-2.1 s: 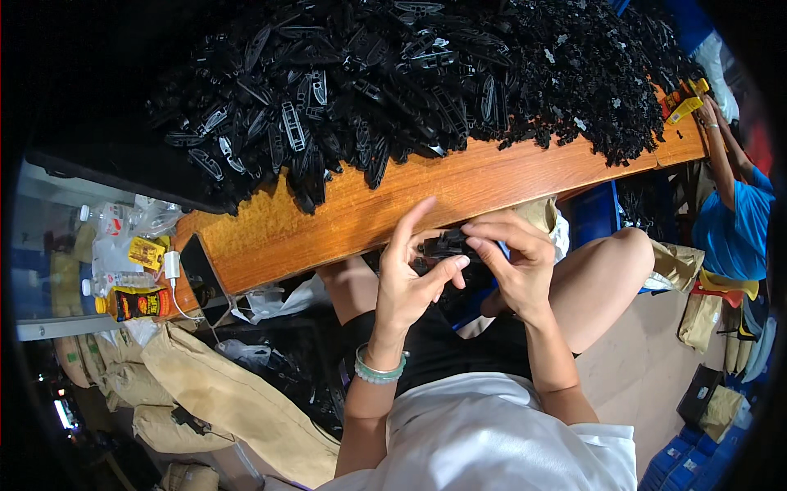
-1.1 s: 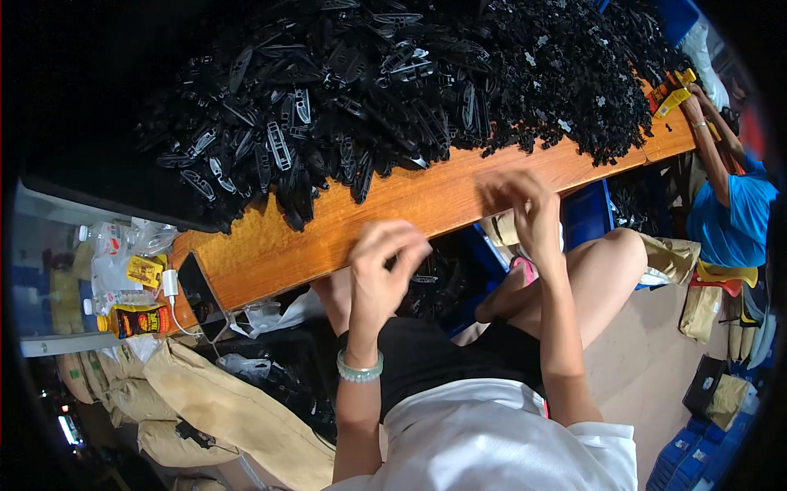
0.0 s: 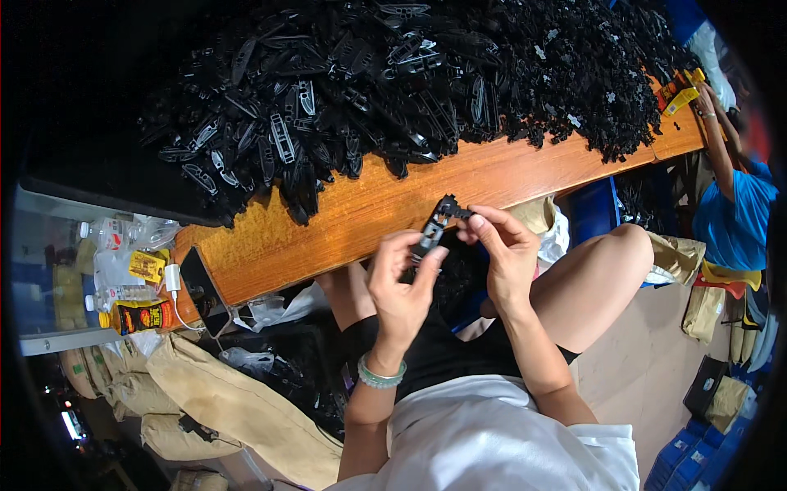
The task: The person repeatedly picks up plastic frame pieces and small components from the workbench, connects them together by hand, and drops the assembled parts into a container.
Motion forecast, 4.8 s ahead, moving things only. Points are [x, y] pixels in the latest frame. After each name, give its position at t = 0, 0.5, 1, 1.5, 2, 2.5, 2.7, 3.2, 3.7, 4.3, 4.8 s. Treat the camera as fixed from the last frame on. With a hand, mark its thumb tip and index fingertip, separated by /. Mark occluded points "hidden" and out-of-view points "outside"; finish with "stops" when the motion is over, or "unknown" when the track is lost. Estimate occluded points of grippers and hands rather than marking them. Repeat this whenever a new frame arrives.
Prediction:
black plastic frame piece: [432, 231] [436, 252] [446, 246] hidden hidden hidden hidden hidden hidden hidden hidden
black plastic frame piece: hidden hidden hidden [419, 161] [424, 195] [435, 218] [435, 219] [426, 217] [429, 215] hidden hidden
black plastic frame piece: hidden hidden hidden hidden hidden hidden hidden hidden [464, 180] [466, 182] [473, 201]
small black plastic clip: [459, 212] [449, 248] [456, 244] hidden hidden hidden hidden hidden hidden hidden hidden
small black plastic clip: hidden hidden hidden hidden [502, 173] [447, 217] [447, 216] [434, 215] [438, 212] hidden hidden
small black plastic clip: hidden hidden hidden hidden hidden [487, 171] [487, 171] [487, 171] [487, 171] [489, 170] [507, 191]
left hand: [434, 250]/[422, 236] [451, 262]/[442, 239] [443, 246]/[446, 239] [406, 165]/[400, 145] [427, 201]/[416, 188] [429, 225]/[424, 211] [429, 223]/[424, 209] [430, 223]/[420, 212] [429, 223]/[424, 212] [466, 204]/[460, 198] [464, 214]/[455, 198]
right hand: [473, 221]/[469, 208] [462, 247]/[460, 236] [467, 247]/[468, 231] [515, 155]/[514, 141] [510, 181]/[508, 167] [460, 215]/[458, 205] [457, 215]/[456, 208] [450, 224]/[448, 211] [449, 220]/[451, 204] [493, 176]/[494, 164] [517, 192]/[512, 180]

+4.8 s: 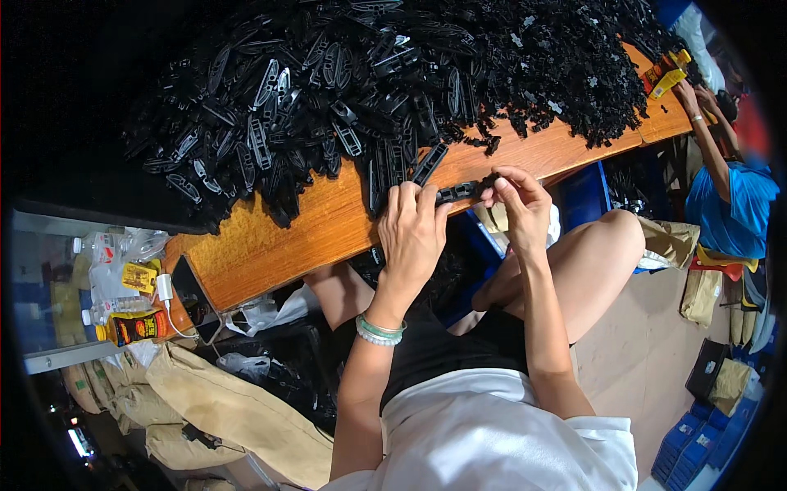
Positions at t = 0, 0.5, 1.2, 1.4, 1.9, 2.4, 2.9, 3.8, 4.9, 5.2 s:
black plastic frame piece: [453, 194] [445, 219] [439, 232] hidden hidden hidden hidden hidden hidden hidden
black plastic frame piece: [429, 163] [429, 163] [429, 163] [429, 163] [438, 162] [439, 229] [432, 233] hidden hidden hidden
black plastic frame piece: hidden hidden hidden hidden hidden hidden hidden [378, 185] [426, 232] [401, 254]
small black plastic clip: [488, 182] [456, 215] [450, 227] hidden hidden hidden hidden hidden hidden hidden
small black plastic clip: hidden hidden hidden hidden [498, 161] [452, 223] [444, 226] hidden hidden hidden
small black plastic clip: hidden hidden hidden hidden hidden hidden hidden [460, 179] [438, 226] hidden
left hand: [445, 207]/[434, 192] [452, 235]/[435, 211] [440, 236]/[437, 227] [426, 209]/[420, 219] [441, 191]/[433, 175] [450, 240]/[440, 222] [437, 240]/[435, 229] [393, 191]/[380, 176] [430, 236]/[424, 224] [394, 207]/[395, 214]
right hand: [498, 183]/[493, 170] [468, 214]/[465, 205] [458, 236]/[461, 214] [490, 193]/[487, 182] [502, 172]/[503, 160] [463, 220]/[461, 212] [450, 237]/[452, 217] [468, 179]/[464, 161] [444, 236]/[441, 214] [488, 131]/[495, 123]

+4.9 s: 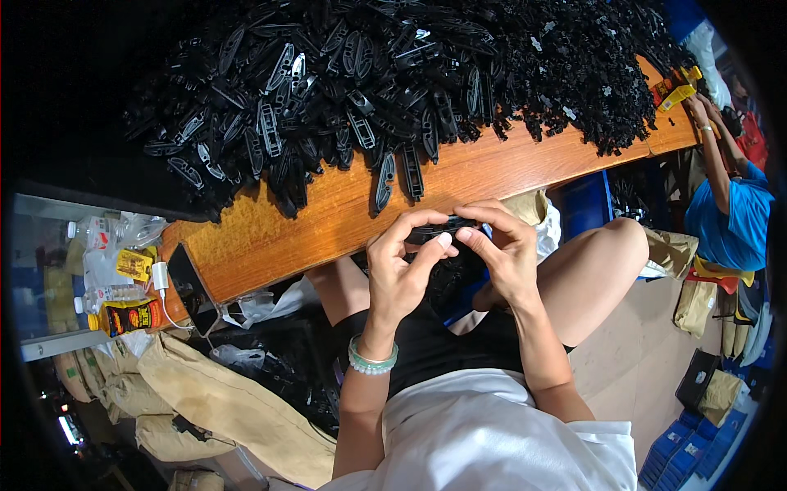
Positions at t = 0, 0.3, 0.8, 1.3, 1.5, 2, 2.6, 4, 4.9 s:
black plastic frame piece: [440, 230] [413, 251] hidden hidden hidden hidden hidden hidden hidden
black plastic frame piece: [412, 172] [412, 172] [423, 185] [433, 228] [436, 230] [445, 235] hidden hidden hidden
black plastic frame piece: [385, 182] [385, 182] [385, 182] [385, 182] [385, 182] [385, 182] [395, 182] [451, 235] hidden
small black plastic clip: hidden hidden [468, 178] [442, 225] [447, 227] [455, 230] hidden hidden hidden
small black plastic clip: hidden hidden hidden hidden hidden hidden [507, 123] [458, 230] hidden
left hand: [444, 234]/[439, 222] [408, 202]/[408, 210] [422, 201]/[411, 182] [453, 238]/[444, 215] [450, 241]/[443, 219] [447, 245]/[446, 232] [389, 195]/[384, 177] [448, 244]/[446, 226] [426, 166]/[409, 173]
right hand: [458, 235]/[455, 212] [503, 132]/[510, 125] [476, 188]/[471, 173] [453, 227]/[447, 218] [462, 226]/[460, 215] [462, 241]/[462, 219] [507, 131]/[507, 127] [462, 245]/[463, 221] [472, 157]/[482, 152]

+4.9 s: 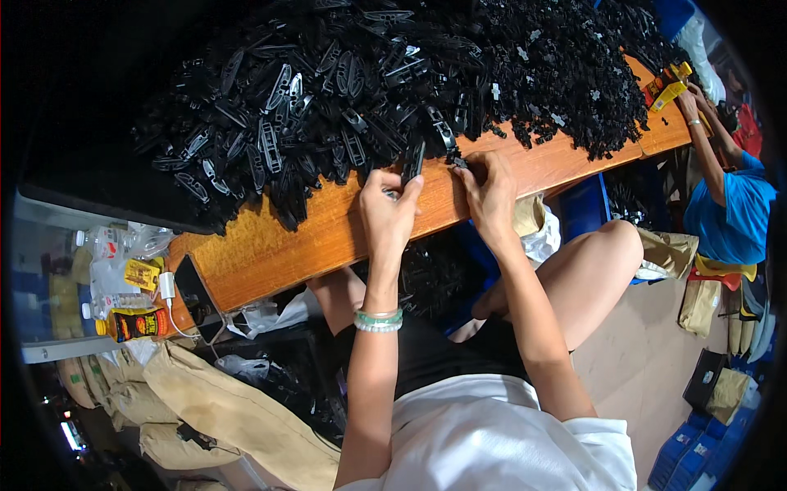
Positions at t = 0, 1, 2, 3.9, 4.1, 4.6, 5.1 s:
black plastic frame piece: [412, 167] [424, 243] hidden hidden hidden hidden hidden
small black plastic clip: [457, 162] [437, 240] hidden hidden hidden hidden hidden
left hand: [418, 179]/[403, 186] [435, 253]/[420, 234] [434, 250]/[430, 244] [426, 251]/[423, 237] [430, 263]/[432, 250] outside outside
right hand: [463, 168]/[472, 163] [448, 245]/[442, 231] [462, 239]/[459, 230] [442, 249]/[442, 231] [448, 262]/[446, 245] [456, 260]/[452, 249] unknown

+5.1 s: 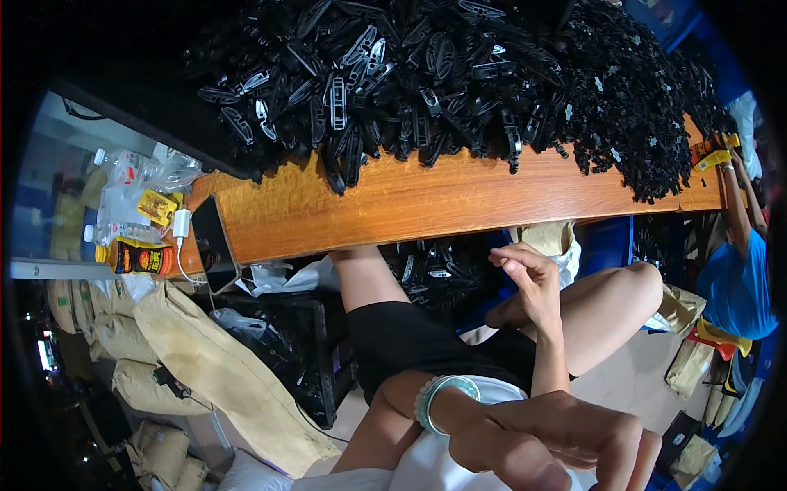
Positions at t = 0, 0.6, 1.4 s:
left hand: outside [473, 474]/outside [544, 422]/[653, 441]

